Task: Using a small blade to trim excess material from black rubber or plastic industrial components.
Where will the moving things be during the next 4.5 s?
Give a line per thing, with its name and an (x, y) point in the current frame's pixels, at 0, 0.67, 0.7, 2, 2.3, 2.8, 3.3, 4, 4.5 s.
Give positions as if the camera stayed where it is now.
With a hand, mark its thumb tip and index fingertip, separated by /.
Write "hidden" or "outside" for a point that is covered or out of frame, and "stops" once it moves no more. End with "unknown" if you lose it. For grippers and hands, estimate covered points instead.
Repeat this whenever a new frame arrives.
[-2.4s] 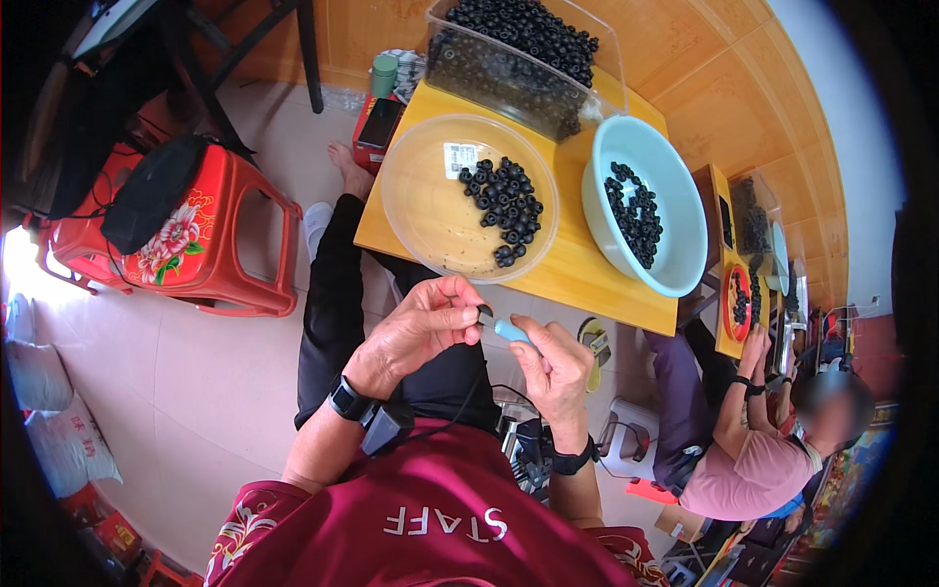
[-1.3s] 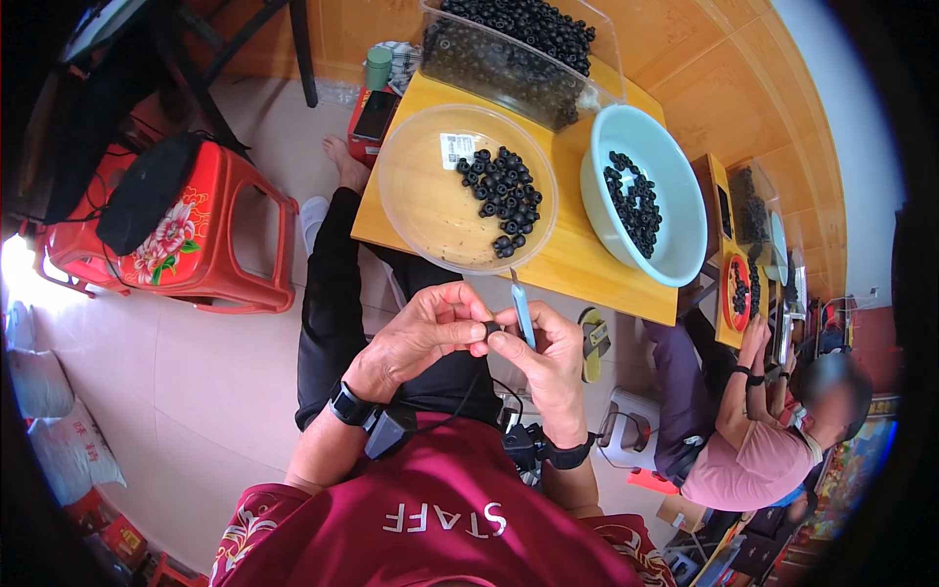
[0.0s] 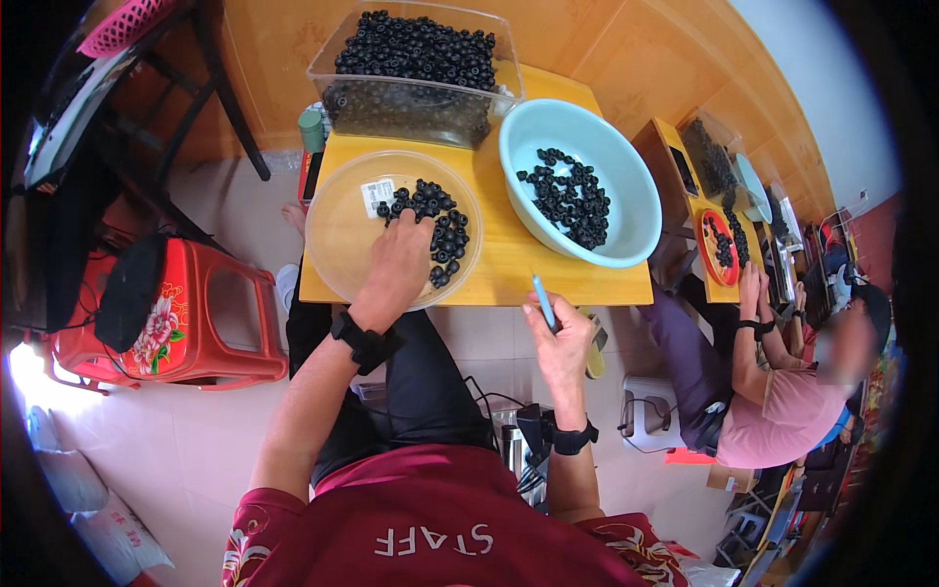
small trimming knife with light blue handle: (543, 299) (504, 317) (498, 318) (456, 351) (512, 318) (456, 338) (468, 346) (586, 258) (543, 302)
small black rubber ring: hidden (425, 309) (422, 315) (418, 343) (424, 361) (431, 366) (452, 362) hidden hidden
left hand: (418, 246)/(424, 236) (417, 308)/(426, 293) (416, 318)/(424, 301) (408, 345)/(410, 336) (416, 365)/(418, 352) (424, 368)/(422, 354) (442, 360)/(440, 352) (435, 275)/(444, 259) (423, 266)/(430, 254)
right hand: (527, 307)/(534, 296) (491, 324)/(490, 313) (487, 325)/(486, 315) (463, 353)/(464, 334) (515, 331)/(520, 312) (437, 364)/(441, 348) (449, 371)/(449, 349) (572, 262)/(589, 236) (526, 308)/(537, 287)

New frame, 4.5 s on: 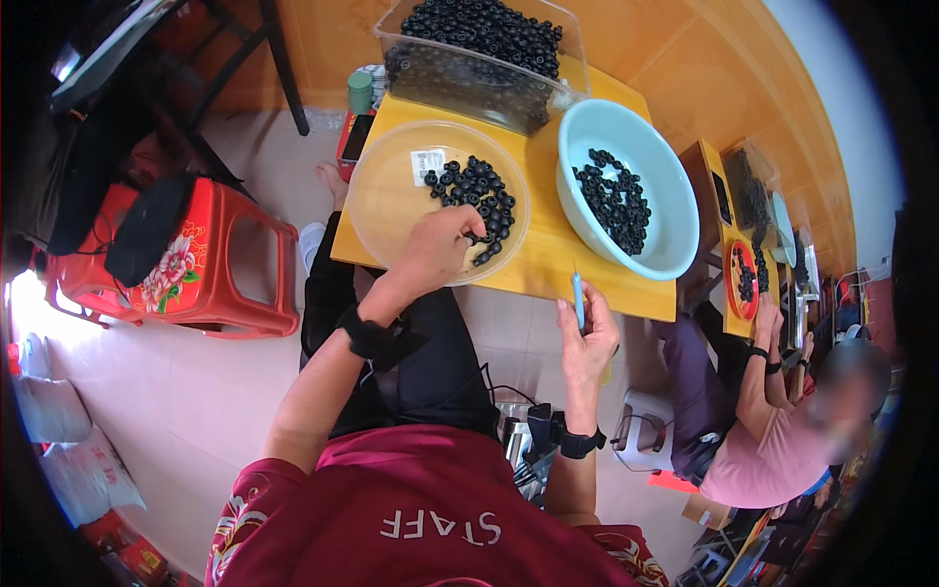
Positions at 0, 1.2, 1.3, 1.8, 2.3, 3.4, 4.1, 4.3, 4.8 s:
small trimming knife with light blue handle: (578, 299) (468, 336) (468, 336) (470, 336) (505, 331) (634, 247) (589, 293) (580, 295) (571, 299)
small black rubber ring: (472, 238) (436, 319) (437, 319) (440, 322) (447, 337) (612, 253) hidden hidden hidden
left hand: (464, 243)/(473, 232) (424, 315)/(431, 305) (425, 316)/(430, 308) (428, 320)/(430, 314) (434, 333)/(436, 326) (456, 272)/(455, 269) (479, 253)/(478, 243) (478, 248)/(477, 238) (477, 239)/(480, 232)
right hand: (561, 302)/(574, 283) (466, 350)/(472, 325) (467, 350)/(473, 324) (474, 345)/(480, 321) (485, 341)/(492, 314) (607, 263)/(616, 248) (564, 302)/(569, 294) (555, 305)/(560, 296) (547, 307)/(550, 299)

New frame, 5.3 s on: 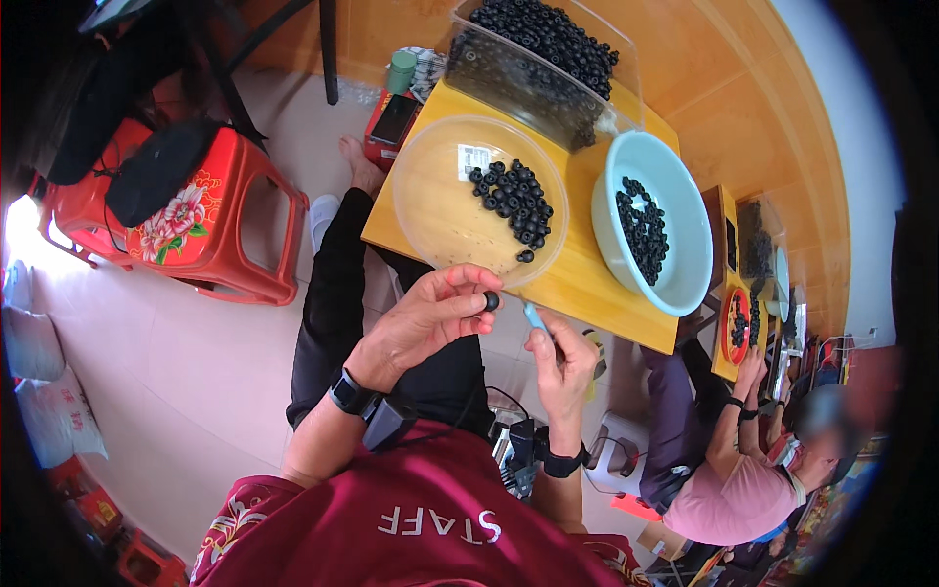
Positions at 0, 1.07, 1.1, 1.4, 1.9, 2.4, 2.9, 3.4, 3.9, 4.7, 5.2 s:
small trimming knife with light blue handle: (536, 320) (577, 306) (581, 308) (553, 336) (548, 357) (692, 271) (571, 314) (574, 267) (574, 253) (581, 264) (584, 276)
small black rubber ring: (490, 301) (495, 338) (496, 333) (501, 328) (515, 366) hidden hidden hidden hidden hidden hidden
left hand: (480, 298)/(497, 283) (486, 328)/(497, 321) (486, 328)/(496, 320) (490, 323)/(500, 313) (510, 364)/(510, 356) (486, 335)/(489, 329) (487, 217)/(498, 193) (461, 248)/(477, 232) (453, 235)/(467, 222) (470, 246)/(473, 231) (498, 262)/(493, 236)
right hand: (533, 331)/(536, 314) (574, 322)/(582, 304) (581, 322)/(589, 304) (526, 345)/(540, 323) (514, 373)/(516, 357) (671, 277)/(688, 260) (554, 316)/(563, 300) (555, 266)/(559, 249) (556, 254)/(551, 248) (556, 261)/(550, 258) (558, 266)/(552, 263)

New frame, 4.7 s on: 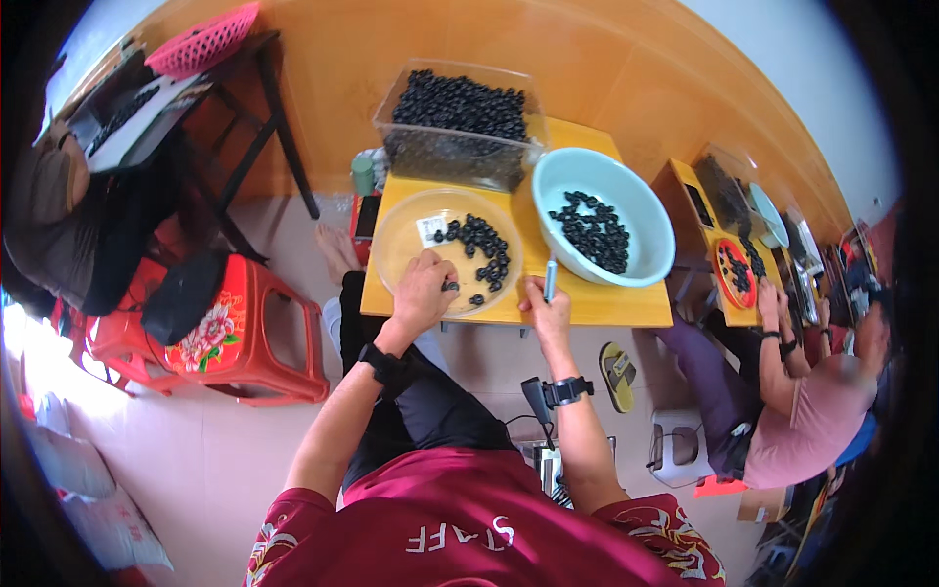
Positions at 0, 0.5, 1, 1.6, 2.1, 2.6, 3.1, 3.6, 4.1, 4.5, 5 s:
small trimming knife with light blue handle: (550, 279) (555, 287) (524, 335) (494, 353) (548, 345) (523, 344) (522, 342) (591, 297) (590, 305) (528, 321) (484, 360)
small black rubber ring: hidden (455, 285) (471, 342) (473, 341) (501, 370) (497, 354) (494, 364) (567, 310) hidden hidden hidden
small black rubber ring: (477, 299) (477, 299) (477, 299) (477, 299) (477, 299) (477, 299) (477, 299) (477, 299) (478, 297) (448, 320) (453, 343)
left hand: (451, 296)/(449, 283) (463, 293)/(453, 275) (461, 345)/(468, 329) (464, 343)/(467, 334) (491, 371)/(493, 365) (489, 352)/(490, 346) (490, 364)/(488, 354) (475, 315)/(472, 310) (477, 300)/(476, 288) (447, 323)/(448, 315) (446, 348)/(452, 337)
right hand: (528, 284)/(524, 284) (530, 287)/(526, 287) (532, 346)/(524, 330) (503, 363)/(501, 342) (555, 361)/(552, 343) (497, 366)/(502, 346) (496, 361)/(497, 349) (567, 317)/(571, 306) (570, 313)/(575, 305) (526, 338)/(524, 327) (489, 367)/(487, 351)

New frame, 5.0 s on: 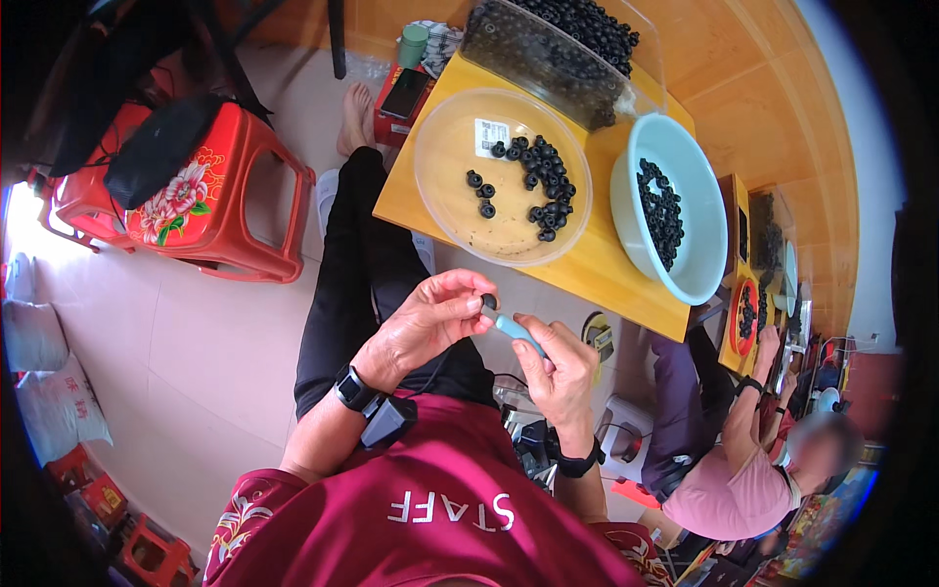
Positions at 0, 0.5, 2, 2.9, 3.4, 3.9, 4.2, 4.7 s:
small trimming knife with light blue handle: (515, 330) (515, 324) (523, 343) (614, 300) (541, 306) (527, 317) (528, 317) (552, 294)
small black rubber ring: (489, 302) (491, 301) (502, 341) hidden hidden hidden hidden hidden
small black rubber ring: (487, 210) (487, 210) (487, 210) (497, 209) (499, 282) (503, 289) (504, 291) (501, 330)
left hand: (474, 300)/(484, 288) (477, 302)/(484, 290) (502, 330)/(504, 313) (490, 222)/(494, 203) (489, 282)/(497, 262) (488, 290)/(491, 277) (492, 291)/(494, 279) (487, 315)/(488, 307)
right hand: (518, 341)/(521, 321) (519, 337)/(528, 316) (506, 350)/(516, 326) (598, 303)/(605, 292) (538, 317)/(541, 299) (526, 328)/(533, 309) (527, 329)/(534, 309) (549, 316)/(555, 296)

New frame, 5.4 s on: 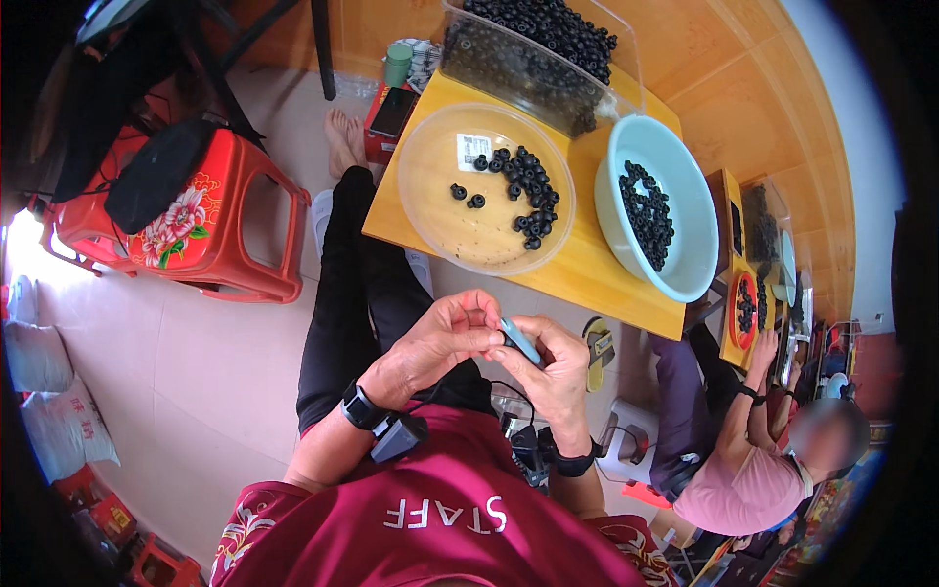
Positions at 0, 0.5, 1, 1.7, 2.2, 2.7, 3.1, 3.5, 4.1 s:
small trimming knife with light blue handle: (519, 340) (703, 259) (606, 306) (521, 315) (508, 318) (554, 293) (542, 332) (525, 333) (740, 352)
small black rubber ring: (477, 201) (480, 204) (483, 206) (469, 284) (478, 294) (480, 351) (489, 324) (511, 333) hidden
left hand: (498, 335)/(498, 319) (479, 216)/(478, 206) (477, 208)/(478, 193) (461, 293)/(472, 270) (468, 297)/(471, 280) (470, 348)/(472, 332) (476, 319)/(482, 308) (489, 329)/(491, 308) outside
right hand: (495, 350)/(504, 327) (681, 259)/(704, 239) (588, 311)/(596, 303) (523, 324)/(524, 306) (509, 329)/(511, 310) (551, 312)/(556, 293) (519, 336)/(531, 309) (502, 346)/(513, 318) (705, 369)/(738, 224)

